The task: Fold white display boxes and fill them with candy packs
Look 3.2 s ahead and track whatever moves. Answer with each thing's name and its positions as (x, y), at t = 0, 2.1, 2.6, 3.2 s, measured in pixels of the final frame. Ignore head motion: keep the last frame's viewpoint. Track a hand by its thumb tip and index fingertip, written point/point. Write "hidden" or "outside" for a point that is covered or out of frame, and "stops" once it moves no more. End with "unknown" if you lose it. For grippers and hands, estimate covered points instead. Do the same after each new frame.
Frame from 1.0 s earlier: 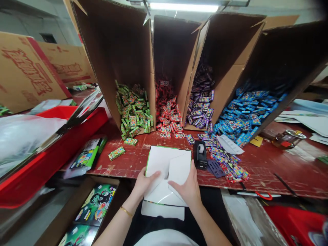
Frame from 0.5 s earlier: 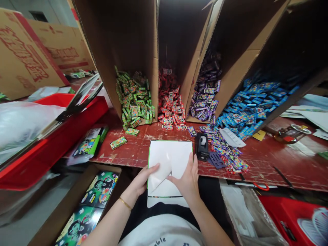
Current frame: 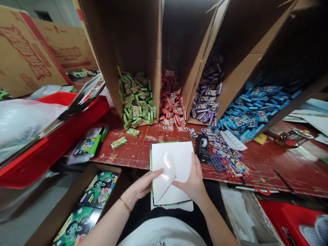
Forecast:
white and green display box: (172, 174) (195, 90) hidden hidden
right hand: (174, 179)/(193, 154) (190, 105)/(188, 108) (326, 149)/(324, 150) outside

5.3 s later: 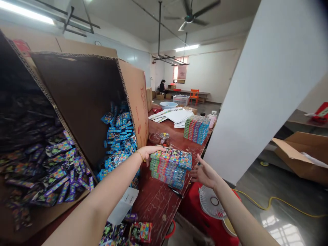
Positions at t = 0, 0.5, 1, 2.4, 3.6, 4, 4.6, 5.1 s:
stack of multicolored candy packs: (171, 164) (169, 165) (98, 240) hidden hidden hidden hidden hidden
smaller stack of multicolored candy packs: (168, 178) (168, 178) (168, 178) (168, 178) (165, 178) (161, 181) outside hidden
left hand: (166, 150)/(162, 157) (166, 148)/(164, 157) outside/(83, 229) outside unknown

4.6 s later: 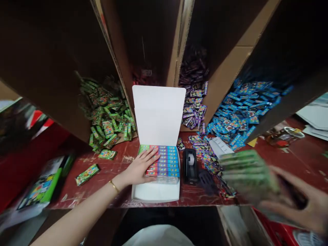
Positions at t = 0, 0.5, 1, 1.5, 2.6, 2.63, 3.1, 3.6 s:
smaller stack of multicolored candy packs: (251, 179) (164, 191) (158, 193) (248, 193) (200, 168) (200, 166) (152, 162) (154, 172)
left hand: (156, 178)/(160, 154) (147, 173)/(154, 162) (128, 209)/(136, 192) (149, 196)/(162, 189) (147, 192)/(150, 170) (146, 193)/(150, 171) (146, 196)/(150, 178) (140, 189)/(127, 160)
right hand: (247, 211)/(248, 173) (161, 205)/(157, 192) (154, 202)/(152, 199) (239, 198)/(244, 186) (196, 168)/(201, 160) (194, 167)/(200, 159) (156, 166)/(155, 150) (148, 170)/(140, 161)

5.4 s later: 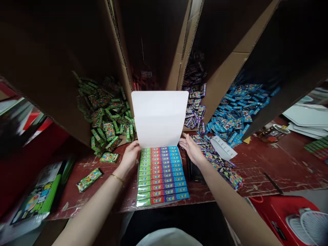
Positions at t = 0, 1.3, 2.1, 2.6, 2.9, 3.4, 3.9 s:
white and green display box: (161, 154) (161, 175) (160, 178) (163, 153) (158, 152) (158, 152) (163, 153)
right hand: (187, 138)/(181, 135) (181, 196)/(175, 183) (183, 212)/(193, 185) (182, 161)/(183, 136) (203, 171)/(201, 172) (202, 184)/(200, 189) (202, 157)/(184, 150)

